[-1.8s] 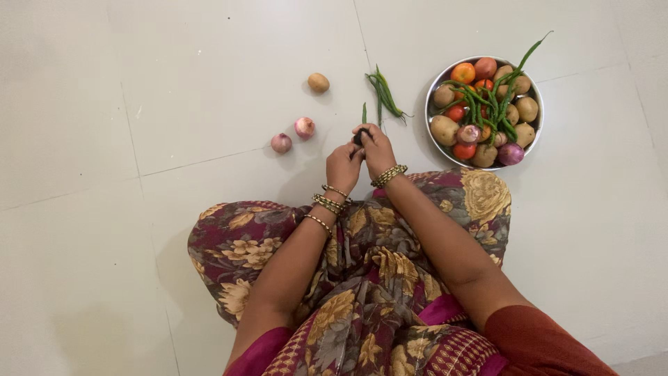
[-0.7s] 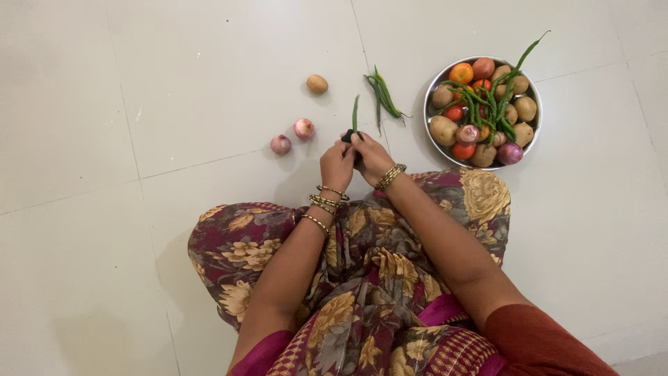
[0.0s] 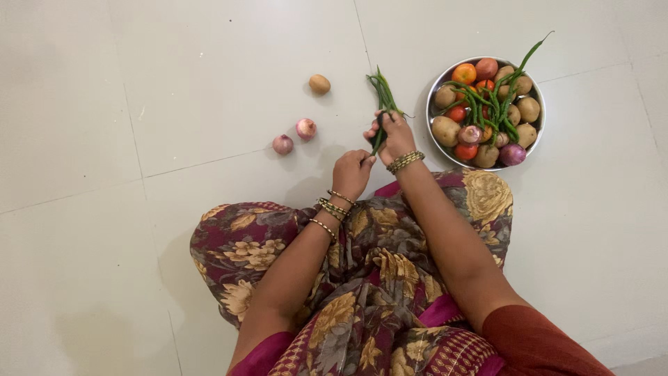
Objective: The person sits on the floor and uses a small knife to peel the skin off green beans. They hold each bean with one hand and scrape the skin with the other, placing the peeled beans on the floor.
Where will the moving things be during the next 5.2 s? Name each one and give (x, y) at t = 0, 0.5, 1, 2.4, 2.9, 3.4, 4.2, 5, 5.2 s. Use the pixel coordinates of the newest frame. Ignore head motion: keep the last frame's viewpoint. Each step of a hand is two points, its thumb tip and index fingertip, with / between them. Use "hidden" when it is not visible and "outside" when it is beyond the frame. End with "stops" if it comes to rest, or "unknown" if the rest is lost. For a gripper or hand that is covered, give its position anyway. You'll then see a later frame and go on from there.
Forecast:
small black scraper: (382, 123) (371, 128) (363, 137) (369, 136) (400, 120) (355, 143) (394, 115) (362, 139) (371, 137)
slender green bean: (380, 134) (357, 121) (370, 119) (377, 124) (372, 129) (359, 123) (386, 136) (366, 116) (376, 123)
left hand: (374, 158)/(368, 162) (357, 146)/(358, 150) (367, 153)/(363, 158) (367, 153)/(363, 158) (367, 154)/(365, 158) (354, 147)/(352, 151) (377, 161)/(371, 164) (361, 151)/(358, 154) (367, 155)/(363, 158)
right hand: (385, 113)/(378, 114) (378, 117)/(369, 116) (366, 133)/(360, 132) (374, 123)/(367, 123) (415, 106)/(410, 101) (354, 141)/(349, 139) (395, 111)/(391, 107) (363, 132)/(356, 132) (372, 125)/(365, 124)

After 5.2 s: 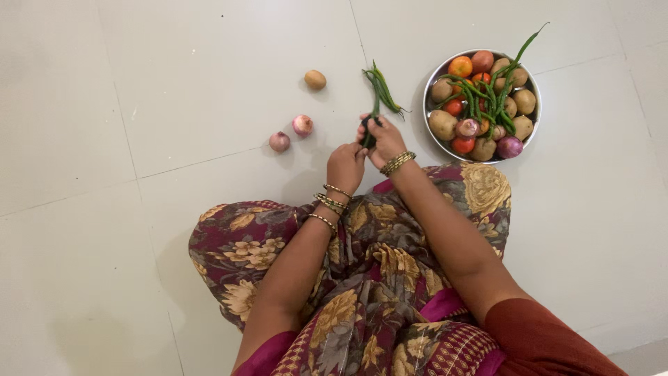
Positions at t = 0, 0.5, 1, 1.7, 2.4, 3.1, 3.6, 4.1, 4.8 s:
small black scraper: (369, 132) (378, 125) (392, 85) (449, 78) (515, 70) (374, 112) (374, 117) (353, 132) (361, 132)
slender green bean: (375, 117) (366, 114) (382, 82) (374, 89) stops
curved green bean: hidden hidden hidden hidden hidden (361, 106) (365, 112) (338, 128) (342, 122)
left hand: (366, 149)/(361, 153) (367, 144)/(363, 148) (367, 143)/(361, 140) (366, 146)/(362, 148) (366, 145)/(362, 146) (362, 137)/(366, 138) (363, 138)/(366, 140) (359, 139)/(360, 145) (359, 138)/(357, 145)
right hand: (370, 119)/(363, 118) (366, 129)/(370, 130) (390, 91)/(397, 85) (484, 94)/(491, 85) (502, 71)/(521, 64) (361, 116)/(362, 113) (380, 105)/(374, 103) (355, 129)/(346, 128) (357, 132)/(348, 134)

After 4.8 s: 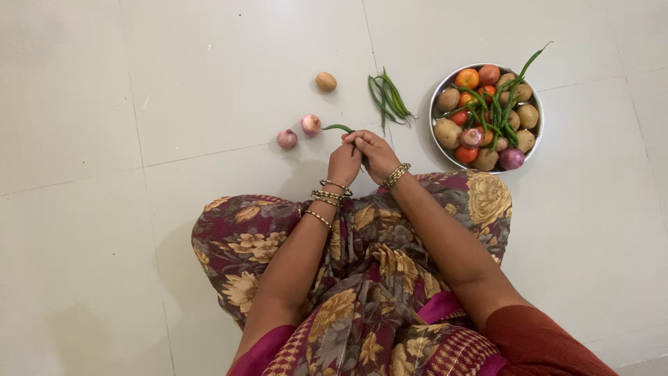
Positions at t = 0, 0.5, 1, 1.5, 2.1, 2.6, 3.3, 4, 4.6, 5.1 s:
small black scraper: (361, 139) (367, 139) (392, 120) (358, 129) (373, 135) (365, 134) (385, 125) (355, 141) (384, 119) (355, 134)
curved green bean: (343, 127) (362, 124) (377, 138) (353, 124) (376, 141) (365, 125) (382, 140) (356, 124) (382, 141) (356, 121)
left hand: (359, 144)/(357, 151) (373, 156)/(368, 162) (379, 163)/(371, 168) (363, 150)/(361, 155) (376, 157)/(370, 163) (367, 151)/(364, 157) (375, 161)/(367, 165) (360, 152)/(359, 159) (375, 156)/(369, 165) (358, 145)/(357, 147)
right hand: (357, 138)/(348, 140) (367, 130)/(360, 133) (398, 108)/(402, 97) (358, 139)/(351, 140) (376, 120)/(369, 120) (377, 118)/(368, 120) (390, 108)/(383, 109) (357, 142)/(349, 140) (384, 114)/(379, 110) (355, 135)/(349, 135)

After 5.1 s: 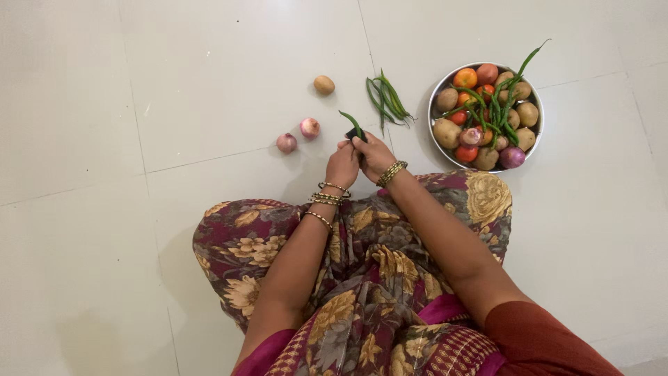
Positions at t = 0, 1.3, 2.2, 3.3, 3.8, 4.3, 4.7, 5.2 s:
small black scraper: (354, 136) (353, 140) (391, 117) (378, 121) (351, 141) (365, 136) (382, 122) (353, 138)
curved green bean: (355, 123) (354, 123) (381, 137) (376, 136) (352, 122) (365, 127) (380, 140) (355, 123)
left hand: (357, 146)/(356, 149) (356, 149)/(356, 159) (371, 157)/(366, 164) (366, 154)/(360, 161) (351, 147)/(351, 152) (365, 153)/(360, 160) (372, 158)/(366, 164) (355, 148)/(353, 151)
right hand: (355, 137)/(348, 137) (352, 142)/(344, 141) (394, 113)/(388, 109) (380, 111)/(374, 109) (351, 141)/(342, 141) (365, 131)/(358, 130) (382, 114)/(377, 112) (355, 134)/(346, 136)

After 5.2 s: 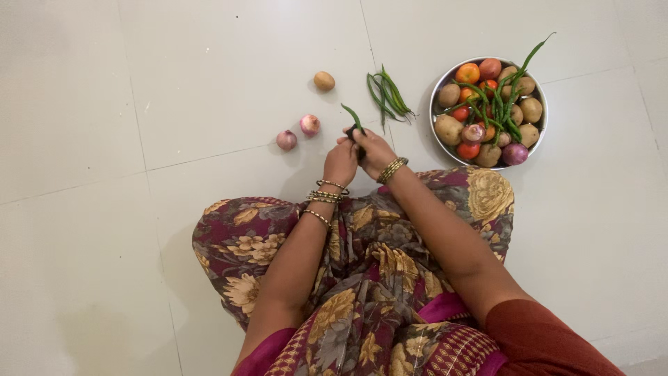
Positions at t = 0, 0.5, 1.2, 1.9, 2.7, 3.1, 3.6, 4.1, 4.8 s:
small black scraper: (354, 135) (367, 131) (363, 132) (366, 133) (373, 132) (361, 137) (372, 149) (426, 137) (503, 120)
curved green bean: (356, 119) (370, 119) (356, 118) (366, 124) (364, 122) (364, 119) (367, 121) (386, 92) hidden
left hand: (356, 144)/(354, 148) (364, 147)/(359, 153) (356, 143)/(354, 154) (366, 150)/(362, 159) (363, 147)/(360, 155) (360, 148)/(357, 154) (364, 151)/(360, 158) (373, 157)/(365, 151) (370, 161)/(361, 155)
right hand: (356, 130)/(347, 132) (368, 121)/(361, 122) (370, 117)/(359, 114) (367, 126)/(359, 123) (379, 119)/(370, 117) (364, 125)/(357, 127) (364, 128)/(364, 135) (384, 100)/(395, 92) (495, 123)/(509, 113)

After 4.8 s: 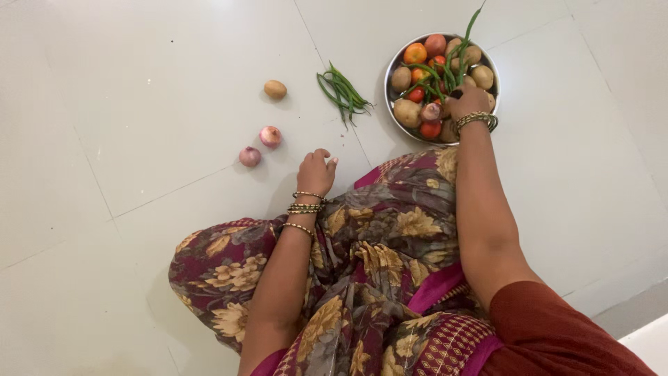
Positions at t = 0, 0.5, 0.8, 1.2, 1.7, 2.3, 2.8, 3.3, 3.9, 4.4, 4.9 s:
small black scraper: (455, 94) (449, 81) (445, 72) (338, 130) (338, 136) (328, 148) (343, 123) (349, 125) (335, 129) (358, 111) (318, 149)
long wavy green bean: (424, 68) (424, 68) (437, 65) (309, 123) (302, 125) (327, 121) (345, 137) (341, 125) (337, 119) (332, 123) (320, 121)
left hand: (336, 160)/(326, 156) (333, 167)/(326, 162) (346, 187)/(342, 185) (327, 148)/(331, 143) (319, 146)/(326, 140) (327, 151)/(328, 152) (344, 156)/(345, 156) (336, 151)/(333, 152) (334, 150)/(331, 152) (332, 151)/(329, 154) (325, 151)/(323, 153)
right hand: (448, 98)/(459, 86) (431, 76)/(438, 74) (440, 75)/(453, 66) (328, 137)/(337, 129) (337, 120)/(338, 122) (327, 141)/(320, 141) (345, 117)/(337, 116) (356, 108)/(344, 112) (336, 123)/(330, 124) (362, 102)/(356, 97) (323, 145)/(315, 145)

